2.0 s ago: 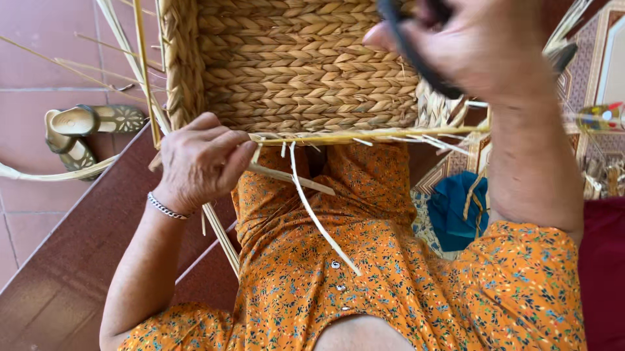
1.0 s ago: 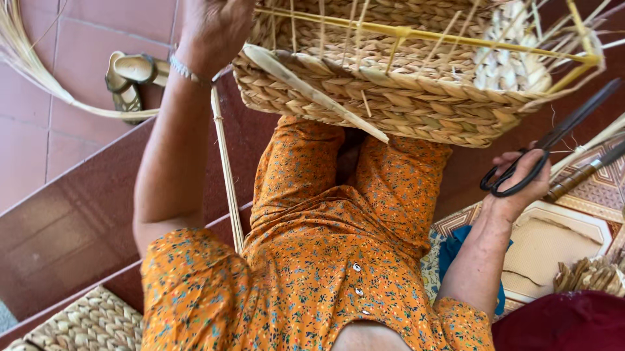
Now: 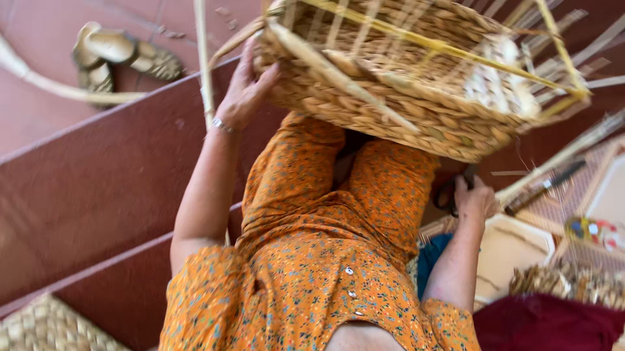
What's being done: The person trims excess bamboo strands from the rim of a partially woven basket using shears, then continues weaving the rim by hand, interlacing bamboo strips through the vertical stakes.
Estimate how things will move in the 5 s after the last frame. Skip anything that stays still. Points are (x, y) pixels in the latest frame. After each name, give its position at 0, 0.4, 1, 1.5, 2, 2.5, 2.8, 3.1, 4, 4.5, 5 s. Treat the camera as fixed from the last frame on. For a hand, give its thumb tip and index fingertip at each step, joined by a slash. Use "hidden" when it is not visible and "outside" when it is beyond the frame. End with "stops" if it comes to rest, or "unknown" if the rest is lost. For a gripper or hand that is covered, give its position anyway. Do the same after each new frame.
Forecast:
partly woven rectangular basket: (400, 78) (383, 99) (366, 70) (318, 68) (328, 87) (326, 81) (338, 71) (305, 25) (292, 6) (292, 6) (284, 4)
black metal shears: (457, 190) (473, 174) (473, 174) (473, 174) (473, 174) (473, 174) (473, 174) hidden hidden hidden hidden
thick tan weaving strand: hidden hidden hidden hidden (547, 285) (484, 211) (448, 136) (363, 10) outside (203, 24) outside
left hand: (277, 72)/(257, 32) (256, 77)/(246, 48) (260, 102)/(215, 61) (211, 91)/(179, 58) (217, 98)/(178, 72) (225, 98)/(194, 69) (233, 95)/(218, 74) (209, 28)/(211, 19) (170, 14)/(175, 16) (67, 72)/(71, 72) outside
right hand: (459, 173)/(473, 170) (458, 154)/(484, 133) (448, 100)/(471, 78) (413, 140)/(428, 132) (549, 288)/(566, 288) (461, 165)/(468, 159) (377, 92)/(380, 76) (281, 8)/outside outside outside (221, 21)/outside

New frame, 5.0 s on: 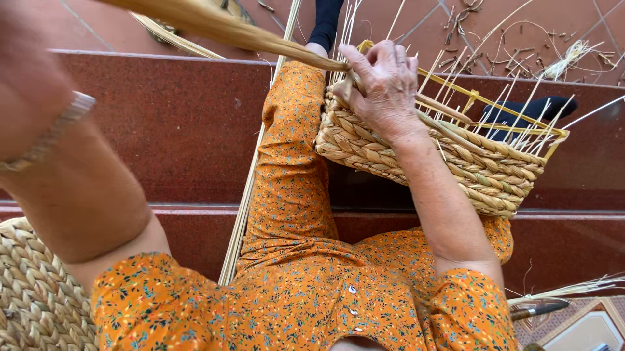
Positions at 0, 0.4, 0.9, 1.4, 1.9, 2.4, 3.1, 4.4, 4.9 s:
partly woven rectangular basket: (430, 146) (442, 151) (445, 152) (444, 152) (444, 150) (439, 151) (441, 153) (451, 152) (454, 152)
thick tan weaving strand: (249, 37) (475, 85) (391, 30) (393, 33) (436, 54) (492, 87) (454, 164) (397, 182) (395, 183)
left hand: outside (380, 50)/(388, 48) (367, 66)/(359, 62) (365, 73)/(359, 61) (371, 85)/(365, 80) (362, 78)/(356, 71) (375, 87)/(373, 88) (380, 97)/(385, 96) (372, 106)/(370, 103)
right hand: (337, 87)/(345, 52) (389, 78)/(394, 67) (374, 92)/(380, 93) (370, 95)/(371, 88) (376, 92)/(392, 84) (390, 117)/(388, 109) (376, 157)/(392, 128) (391, 100)/(407, 100) (385, 99)/(406, 106)

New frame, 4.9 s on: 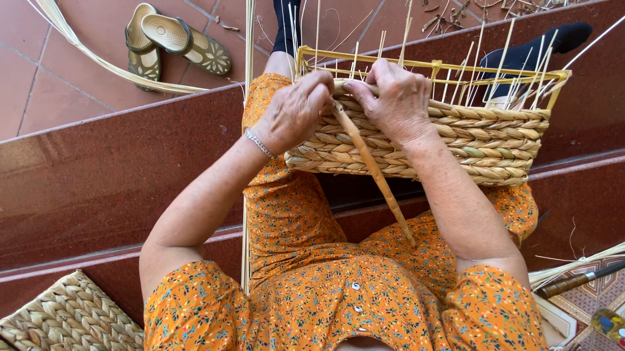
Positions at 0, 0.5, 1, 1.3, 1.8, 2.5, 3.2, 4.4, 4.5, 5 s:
thick tan weaving strand: (374, 171) (377, 172) (485, 116) (494, 95) (486, 117) (475, 112) (484, 143) (412, 138) (398, 131) (433, 151)
left hand: (331, 98)/(326, 96) (338, 70)/(328, 61) (340, 79)/(338, 80) (336, 109)/(348, 87) (350, 97)/(339, 54) (346, 91)/(338, 87) (351, 80)/(351, 57) (370, 105)/(360, 99) (374, 93)/(359, 88) (354, 75)/(347, 52)
right hand: (347, 85)/(372, 86) (352, 97)/(372, 101) (385, 108)/(398, 102) (373, 87)/(386, 81) (391, 88)/(401, 87) (365, 93)/(378, 78) (373, 128)/(401, 120) (377, 92)/(405, 93) (377, 97)/(404, 102) (485, 108)/(503, 111)

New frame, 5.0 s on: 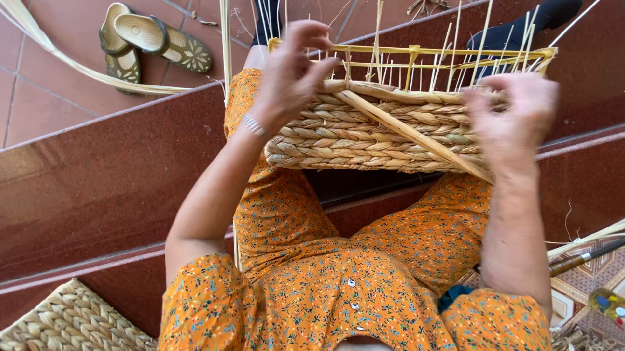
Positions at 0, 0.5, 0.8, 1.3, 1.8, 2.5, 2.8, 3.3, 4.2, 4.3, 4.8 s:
partly woven rectangular basket: (395, 117) (402, 142) (384, 180) (295, 140) (331, 159) (407, 199) (400, 186) (400, 176) (402, 193) (399, 190) (403, 179)
thick tan weaving strand: (415, 137) (419, 174) (398, 218) (290, 178) (327, 196) (405, 234) (368, 198) (351, 190) (510, 220) (482, 192) (489, 189)
thin greenish-tan weaving strand: hidden hidden hidden hidden outside (569, 284) (466, 210) (464, 190) (512, 237) (416, 231) (434, 249)
left hand: (328, 62)/(319, 39) (266, 127)/(267, 104) (249, 178)/(254, 156) (184, 171)/(159, 154) unknown
right hand: (465, 90)/(485, 92) (500, 150)/(544, 125) (494, 197)/(535, 169) (469, 259)/(490, 257) outside (462, 233)/(473, 234) (375, 173)/(387, 177) (347, 173)/(367, 173) (409, 199)/(422, 194) (412, 187)/(426, 182) (399, 185)/(417, 184)

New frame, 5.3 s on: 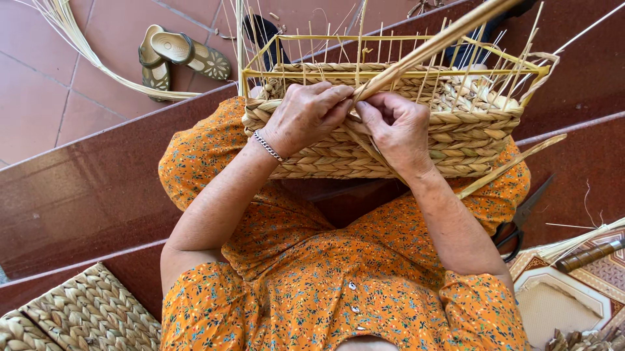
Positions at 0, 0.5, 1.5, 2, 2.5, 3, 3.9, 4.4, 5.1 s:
thick tan weaving strand: (435, 44) (410, 40) (456, 68) (463, 109) (459, 122) (460, 163) (425, 184) (433, 188) (442, 169)
thin greenish-tan weaving strand: (467, 190) (465, 191) (469, 190) (429, 176) (415, 178) (479, 187) (448, 129) (503, 118) (484, 142)
left hand: (348, 104)/(348, 93) (345, 100)/(345, 93) (343, 113)/(343, 95) (356, 109)/(354, 98) (338, 125)/(333, 121) (347, 99)/(341, 86) (374, 124)/(361, 112) (363, 112)/(363, 104) (364, 105)/(366, 92)
right hand: (361, 105)/(358, 102) (361, 101)/(360, 96) (380, 103)/(387, 92) (403, 115)/(402, 125) (370, 114)/(395, 109) (376, 161)/(391, 129) (387, 113)/(392, 108) (384, 111)/(404, 118) (392, 132)/(396, 116)

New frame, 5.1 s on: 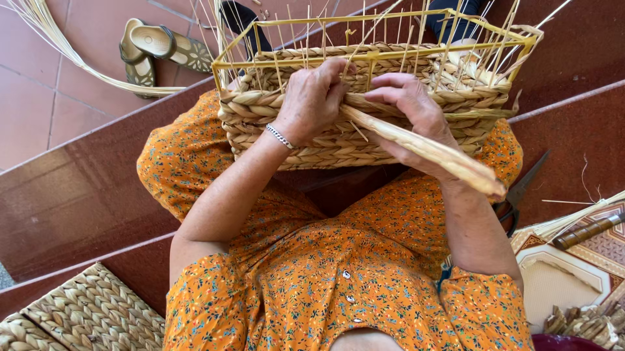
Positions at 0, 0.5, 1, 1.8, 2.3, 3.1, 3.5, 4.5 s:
partly woven rectangular basket: (366, 102) (368, 102) (367, 97) (368, 101) (365, 104) (357, 110) (358, 110) (352, 109)
thick tan weaving strand: (425, 146) (444, 83) (369, 35) (382, 58) (379, 95) (426, 94) (432, 112) (403, 134)
thin greenish-tan weaving strand: (469, 115) (474, 111) (474, 108) (478, 110) (473, 118) (400, 131) (407, 138) (492, 100)
left hand: (343, 84)/(344, 70) (359, 109)/(361, 87) (363, 90)/(361, 71) (249, 91)/(224, 69) (244, 89)/(247, 88) (233, 75)/(238, 79) (369, 94)/(369, 86) (367, 110)/(369, 97)
right hand: (370, 110)/(373, 93) (374, 78)/(385, 76) (381, 72)/(381, 63) (416, 67)/(403, 55) (390, 102)/(398, 94) (424, 109)/(422, 105) (447, 107)/(438, 107) (398, 98)/(413, 91)

